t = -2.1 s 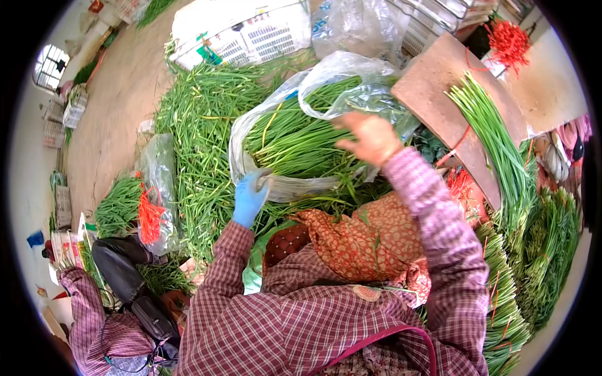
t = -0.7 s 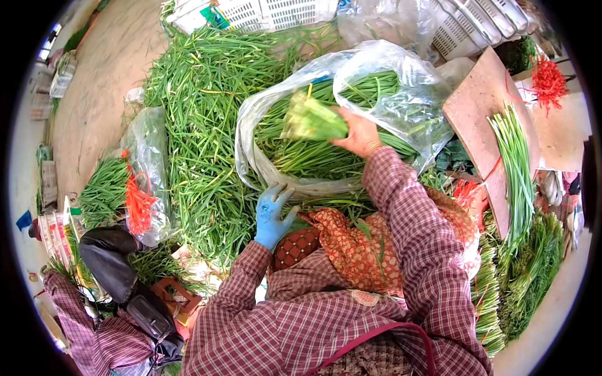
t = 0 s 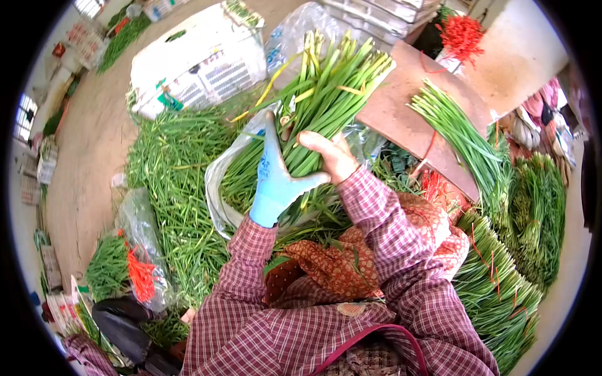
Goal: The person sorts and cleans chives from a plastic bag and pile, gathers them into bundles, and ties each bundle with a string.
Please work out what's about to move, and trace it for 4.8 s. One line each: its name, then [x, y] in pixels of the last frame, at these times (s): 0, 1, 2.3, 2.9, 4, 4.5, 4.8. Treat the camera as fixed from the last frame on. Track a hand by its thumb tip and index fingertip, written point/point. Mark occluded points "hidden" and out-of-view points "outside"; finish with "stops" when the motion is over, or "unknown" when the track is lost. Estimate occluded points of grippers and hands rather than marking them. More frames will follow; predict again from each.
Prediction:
bunch of green chives: [320, 108] [308, 148] [319, 181] [308, 183] [301, 197] [302, 195] [294, 189]
left hand: [326, 177]/[272, 115] [294, 183]/[275, 152] [290, 193]/[296, 160] [265, 196]/[284, 165] [258, 206]/[278, 178] [262, 203]/[283, 175] [255, 200]/[272, 169]
right hand: [298, 139]/[293, 120] [411, 156]/[416, 158] [398, 147]/[390, 146] [356, 181]/[372, 165] [396, 167]/[398, 165] [364, 181]/[368, 179] [408, 186]/[412, 182]

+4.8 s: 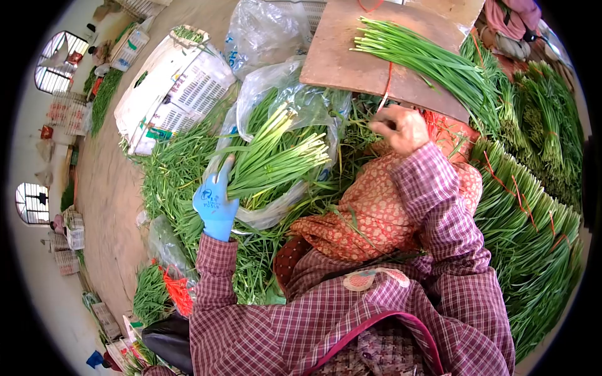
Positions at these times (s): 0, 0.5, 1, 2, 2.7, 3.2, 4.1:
bunch of green chives: [263, 167] [266, 159] [276, 151] [276, 174] [284, 183] [283, 184] [277, 182]
left hand: [232, 189]/[231, 156] [251, 176]/[233, 149] [267, 181]/[248, 158] [274, 206]/[279, 213] [280, 219]/[290, 225] [285, 220]/[294, 220] [280, 218]/[287, 219]
right hand: [372, 127]/[377, 122] [316, 167]/[318, 159] [299, 176]/[292, 172] [336, 138]/[338, 130] [385, 80]/[386, 76] [313, 147]/[319, 137] [348, 151]/[351, 145]

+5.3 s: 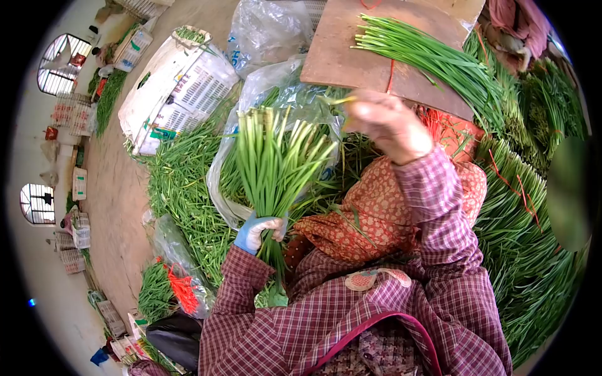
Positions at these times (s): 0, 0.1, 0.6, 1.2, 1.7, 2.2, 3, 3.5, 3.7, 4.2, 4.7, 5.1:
bunch of green chives: [273, 184] [267, 184] [263, 173] [323, 190] [281, 217] [299, 212] [156, 140] [168, 130] [156, 129] [256, 117] [370, 179] [361, 177]
left hand: [276, 220]/[284, 219] [271, 220]/[272, 227] [281, 209]/[294, 208] [275, 258]/[285, 225] [232, 187]/[245, 150] [244, 166]/[255, 141] [71, 118]/[73, 111] [86, 86]/[91, 70] [87, 84]/[90, 66] [368, 133]/[382, 119] [432, 239]/[437, 230] [428, 242]/[434, 232]
right hand: [353, 111]/[335, 101] [387, 106]/[363, 101] [305, 181]/[302, 136] [306, 166]/[275, 142] [267, 220]/[255, 203] [297, 195]/[295, 198] [336, 188]/[330, 174] [218, 119]/[219, 105] [251, 133]/[258, 119] [333, 143]/[332, 89] [393, 175]/[393, 165] [387, 186]/[392, 179]

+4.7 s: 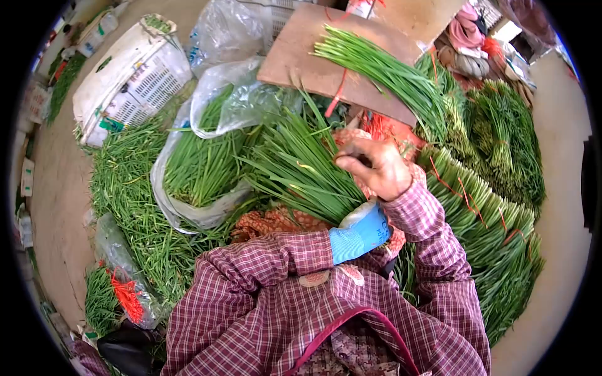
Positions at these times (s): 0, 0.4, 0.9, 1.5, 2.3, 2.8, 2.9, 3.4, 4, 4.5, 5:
bunch of green chives: [315, 177] [306, 175] [317, 172] [304, 170] [309, 173] [313, 174] [312, 174] [312, 177] [307, 176] [310, 175] [312, 169]
left hand: [378, 231]/[382, 224] [374, 236]/[379, 227] [379, 230]/[377, 228] [375, 229]/[372, 227] [361, 213]/[361, 211] [370, 225]/[367, 219] [368, 231]/[364, 226] [368, 227]/[365, 217] [365, 240]/[362, 231] [368, 228]/[363, 224] [368, 237]/[363, 230]
right hand: [342, 163]/[342, 154] [336, 175]/[341, 168] [402, 138]/[399, 139] [324, 193]/[329, 186] [346, 196]/[348, 194] [347, 140]/[343, 136] [315, 135]/[310, 132] [300, 150]/[306, 136] [309, 135]/[311, 130] [292, 127]/[300, 116] [311, 75]/[316, 65]

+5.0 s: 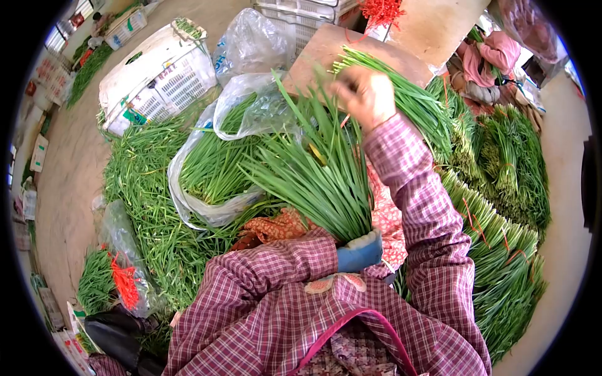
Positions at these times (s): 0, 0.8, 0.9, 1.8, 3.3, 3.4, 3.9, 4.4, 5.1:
bunch of green chives: [325, 179] [219, 146] [220, 146] [229, 146] [225, 133] [228, 141] [237, 138] [242, 137] [221, 118]
left hand: [372, 247]/[368, 240] [111, 119]/[113, 114] [116, 115]/[118, 110] [127, 111]/[129, 106] [124, 107]/[128, 102] [127, 105]/[131, 100] [136, 99]/[139, 107] [147, 98]/[150, 101] [119, 105]/[129, 102]
right hand: [331, 88]/[336, 80] [344, 136]/[347, 129] [323, 159]/[324, 150] [290, 169]/[303, 157] [275, 217]/[271, 202] [286, 165]/[282, 160] [265, 168]/[269, 150] [268, 141]/[274, 130] [319, 175]/[337, 176]

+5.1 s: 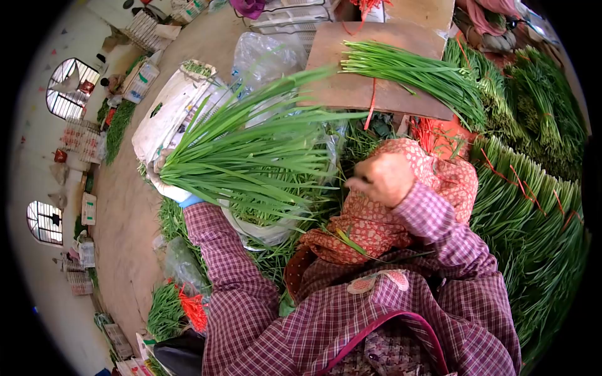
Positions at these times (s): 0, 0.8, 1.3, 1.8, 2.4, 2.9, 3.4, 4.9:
bunch of green chives: [246, 150] [249, 154] [250, 157] [248, 152] [250, 145] [253, 144] [260, 139] [262, 104]
left hand: [150, 165]/[158, 160] [150, 152]/[154, 147] [154, 152]/[158, 147] [154, 153]/[158, 149] [157, 157]/[160, 153] [157, 156]/[163, 158] [167, 152]/[180, 147] [184, 135]/[192, 134]
right hand: [348, 184]/[367, 179] [289, 178]/[283, 164] [300, 171]/[303, 163] [301, 197]/[314, 180] [346, 170]/[350, 163] [329, 172]/[347, 160] [317, 165]/[317, 140] [348, 123]/[361, 123]

